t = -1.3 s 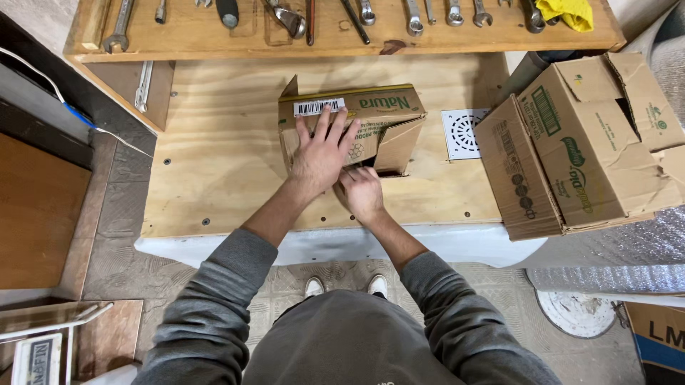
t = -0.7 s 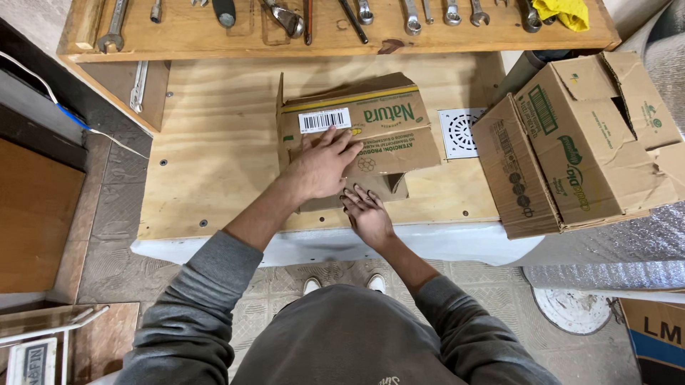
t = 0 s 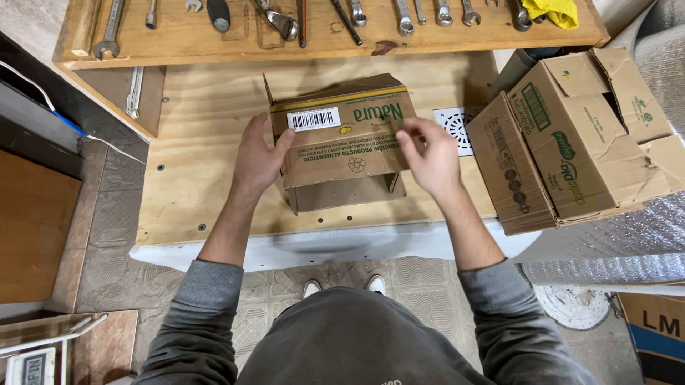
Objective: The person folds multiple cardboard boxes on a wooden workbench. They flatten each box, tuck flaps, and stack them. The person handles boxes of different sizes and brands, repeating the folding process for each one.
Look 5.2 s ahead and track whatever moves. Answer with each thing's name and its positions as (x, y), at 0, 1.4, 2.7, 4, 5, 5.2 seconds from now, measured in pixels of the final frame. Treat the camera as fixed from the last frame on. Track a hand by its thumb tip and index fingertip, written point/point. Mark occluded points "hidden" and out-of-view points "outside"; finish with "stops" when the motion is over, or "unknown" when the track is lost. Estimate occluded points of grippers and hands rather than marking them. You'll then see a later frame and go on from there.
Natura cardboard box: (342, 139) (318, 139) (368, 136) (323, 164) (348, 146) (357, 142)
left hand: (296, 134)/(271, 120) (269, 150)/(256, 130) (332, 156)/(318, 135) (301, 197)/(286, 179) (302, 173)/(315, 159) (335, 159)/(322, 147)
right hand: (400, 137)/(401, 129) (375, 152)/(386, 123) (441, 188)/(451, 162) (339, 196)/(346, 168) (391, 203)/(408, 189) (385, 203)/(405, 191)

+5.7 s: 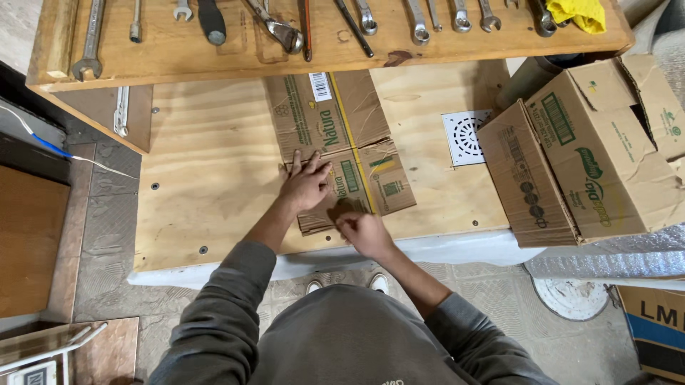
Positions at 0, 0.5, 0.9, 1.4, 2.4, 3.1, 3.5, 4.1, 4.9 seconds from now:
Natura cardboard box: (340, 144) (341, 126) (349, 114) (354, 124) (360, 100) stops
CadaDia mayonnaise cardboard box: (608, 148) (608, 148) (608, 148) (608, 148) (622, 143) (612, 148) (455, 170) (355, 183) (352, 175)
left hand: (327, 186)/(328, 167) (342, 177)/(334, 154) (343, 165)/(335, 142) (333, 205)/(328, 185) (339, 208)/(338, 180) (335, 208)/(333, 184) (341, 208)/(336, 180) (315, 210)/(302, 190) (359, 196)/(322, 157)
right hand: (337, 222)/(339, 214) (346, 197)/(356, 170) (346, 184)/(357, 159) (348, 184)/(358, 162) (568, 149)/(632, 123) (553, 186)/(611, 149) (436, 239)/(452, 179) (333, 214)/(351, 179) (370, 199)/(356, 190)

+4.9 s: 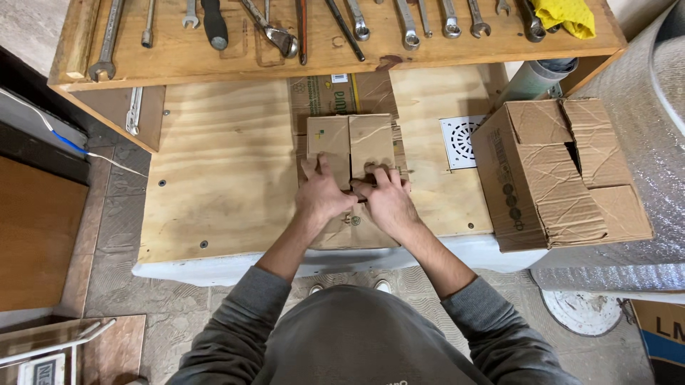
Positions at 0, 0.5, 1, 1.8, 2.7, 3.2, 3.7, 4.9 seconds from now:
CadaDia mayonnaise cardboard box: (351, 176) (345, 133) (348, 144) (350, 157) (359, 177) (359, 155) (358, 157) (352, 144)
left hand: (356, 196)/(322, 159) (361, 150)/(379, 132) (346, 169)/(370, 151) (352, 190)/(352, 162) (302, 166)/(273, 150) (320, 211)/(278, 168) (292, 154)/(268, 143) (337, 192)/(343, 165)
right hand: (366, 199)/(354, 190) (349, 198)/(345, 173) (348, 201)/(348, 187) (371, 223)/(372, 216) (409, 155)/(436, 134) (403, 201)/(443, 158) (435, 146)/(444, 134) (355, 217)/(362, 199)

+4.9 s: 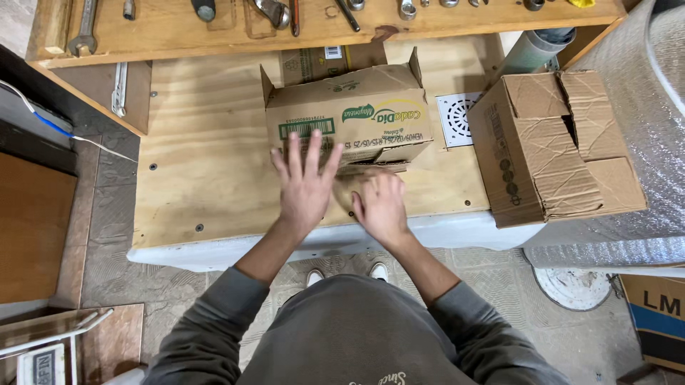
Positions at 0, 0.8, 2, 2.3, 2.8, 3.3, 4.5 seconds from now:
CadaDia mayonnaise cardboard box: (348, 118) (335, 125) (313, 154) (311, 154) (314, 156) (310, 163) (345, 115)
left hand: (333, 168)/(339, 139) (322, 181)/(350, 130) (295, 192)/(278, 166) (293, 192)/(277, 166) (267, 179)/(243, 167) (218, 175)/(214, 180) (311, 173)/(297, 169)
right hand: (352, 193)/(359, 174) (351, 189)/(346, 181) (325, 175)/(333, 146) (324, 181)/(332, 151) (324, 182)/(331, 151) (338, 167)/(348, 144) (404, 160)/(413, 155)

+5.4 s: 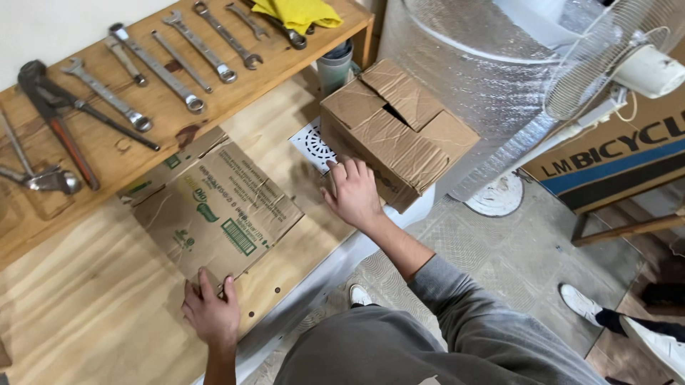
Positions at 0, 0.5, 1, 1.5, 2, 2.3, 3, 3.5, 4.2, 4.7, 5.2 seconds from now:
brown cardboard box with black octagon labels: (396, 130) (398, 135) (361, 171) (240, 247) (211, 228) (204, 223) (218, 231) (209, 252) (240, 266) (215, 265) (212, 246)
left hand: (234, 277)/(205, 267) (233, 276)/(204, 269) (213, 274)/(191, 262) (220, 225)/(220, 182) (213, 260)/(187, 207) (203, 259)/(205, 230) (258, 306)/(230, 253) (157, 293)/(102, 292) (184, 344)/(109, 335) outside/(103, 383) outside/(97, 355)
right hand: (325, 194)/(329, 169) (366, 163)/(385, 124) (354, 240)/(349, 184) (293, 306)/(239, 283) (259, 296)/(223, 269) (255, 292)/(233, 264) (282, 294)/(276, 291) (278, 222)/(275, 203) (319, 218)/(319, 177) (365, 201)/(331, 198) (343, 232)/(324, 183)

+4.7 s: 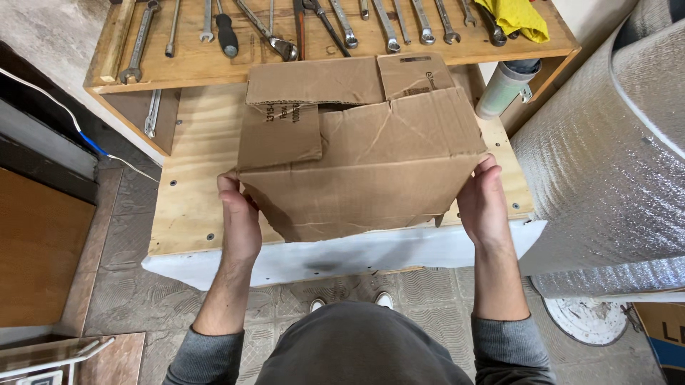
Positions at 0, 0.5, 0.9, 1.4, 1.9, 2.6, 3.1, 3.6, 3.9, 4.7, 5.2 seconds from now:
brown cardboard box with black octagon labels: (359, 148) (354, 142) (345, 159) (324, 156) (332, 153) (340, 155) (349, 163) (333, 167) (305, 187) (304, 195) (308, 195)
left hand: (220, 191)/(250, 175) (273, 211)/(253, 160) (302, 217)/(263, 190) (340, 193)/(359, 173) (338, 189)/(359, 177) (334, 219)/(358, 169) (350, 236)/(354, 184) (313, 190)/(297, 156) (268, 205)/(250, 188) (269, 225)/(254, 207) (256, 225)/(238, 211)
right hand: (499, 168)/(465, 158) (454, 193)/(462, 148) (408, 211)/(423, 188) (388, 210)/(404, 196) (343, 229)/(340, 207) (343, 226)/(344, 229) (357, 252)/(362, 249) (390, 172)/(401, 134) (336, 213)/(341, 178) (310, 230)/(310, 197) (321, 222)/(323, 192)

